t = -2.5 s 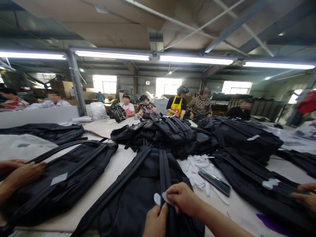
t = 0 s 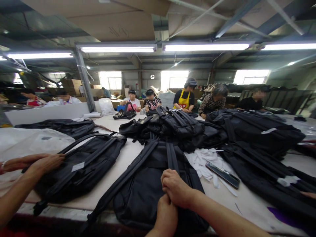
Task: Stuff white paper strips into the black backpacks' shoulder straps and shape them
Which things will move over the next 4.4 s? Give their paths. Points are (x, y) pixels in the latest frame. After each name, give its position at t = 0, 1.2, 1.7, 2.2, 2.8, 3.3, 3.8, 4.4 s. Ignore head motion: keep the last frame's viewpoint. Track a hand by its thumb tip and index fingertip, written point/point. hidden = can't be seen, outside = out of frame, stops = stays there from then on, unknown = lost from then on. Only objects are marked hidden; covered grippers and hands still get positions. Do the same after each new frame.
black backpack: (153, 186) (160, 182) (160, 181) (160, 180) stops
left hand: (180, 194)/(180, 199) (171, 181)/(172, 194) (178, 181)/(176, 193) (180, 182)/(180, 190) (174, 182)/(172, 194) (176, 182)/(170, 195) (176, 182)/(171, 194) (171, 183)/(172, 194)
right hand: (166, 189)/(165, 192) (181, 182)/(188, 195) (182, 184)/(188, 197) (184, 184)/(187, 194) (182, 186)/(185, 197) (179, 186)/(182, 192) (187, 185)/(188, 192) (180, 182)/(182, 191)

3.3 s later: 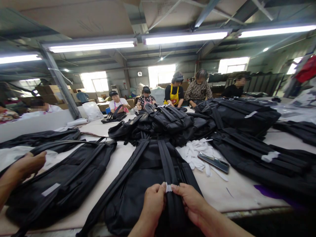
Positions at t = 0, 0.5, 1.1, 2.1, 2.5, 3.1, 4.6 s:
white paper strip: (168, 188) (170, 187) (167, 187) (168, 181) stops
left hand: (167, 181)/(163, 195) (166, 181)/(163, 195) (163, 184)/(164, 194) (176, 198)/(174, 194) (173, 194)/(174, 198) (174, 188)/(175, 186) (177, 192)/(174, 187)
right hand: (170, 185)/(174, 190) (178, 183)/(180, 189) (171, 180)/(174, 189) (173, 194)/(174, 198) (174, 191)/(174, 183) (176, 196)/(174, 183) (179, 177)/(168, 171)

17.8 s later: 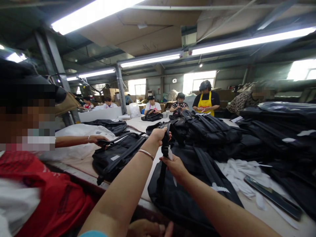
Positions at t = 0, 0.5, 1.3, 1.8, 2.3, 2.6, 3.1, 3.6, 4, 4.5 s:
black backpack: (190, 181) (193, 185) (189, 187) (188, 186) (186, 185) (185, 184) (188, 181) (192, 186) (193, 184) (195, 184)
white paper strip: (172, 165) (167, 166) (170, 152) (174, 145) (175, 144) (171, 144) (171, 156) (172, 159) (177, 167) (177, 173)
left hand: (167, 127)/(169, 130) (169, 124)/(169, 128) (165, 133)/(163, 139) (158, 168)/(160, 169) unknown
right hand: (161, 157)/(161, 157) (158, 164)/(157, 169) (157, 152)/(160, 154) (163, 143)/(167, 146) (163, 142)/(168, 146) (161, 146)/(166, 152) (164, 160)/(163, 160) (166, 162)/(166, 164) (169, 168)/(168, 167) (169, 164)/(173, 167)

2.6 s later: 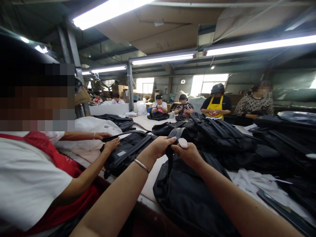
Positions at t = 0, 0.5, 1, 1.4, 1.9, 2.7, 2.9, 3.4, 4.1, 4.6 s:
black backpack: (197, 191) (199, 187) (203, 193) (204, 191) (206, 191) (204, 186) (204, 184) (203, 184) (204, 188) (199, 187)
white paper strip: (183, 146) (180, 158) (181, 161) (186, 171) (186, 177) (187, 190) (185, 192) (181, 183) (176, 178) (179, 171)
left hand: (175, 137)/(176, 142) (162, 155)/(166, 159) (165, 179)/(165, 179) (170, 184)/(171, 179) (176, 182)/(176, 182) (167, 166)/(169, 171) (168, 167)/(169, 172) (167, 169)/(167, 172) (169, 173)/(168, 174) (170, 177)/(172, 176)
right hand: (172, 147)/(177, 154) (173, 162)/(171, 161) (175, 164)/(174, 166) (177, 170)/(176, 169) (178, 167)/(182, 170) (175, 177)/(174, 187) (174, 180)/(174, 192) (174, 182)/(174, 183) (174, 174)/(174, 176) (180, 175)/(176, 169)

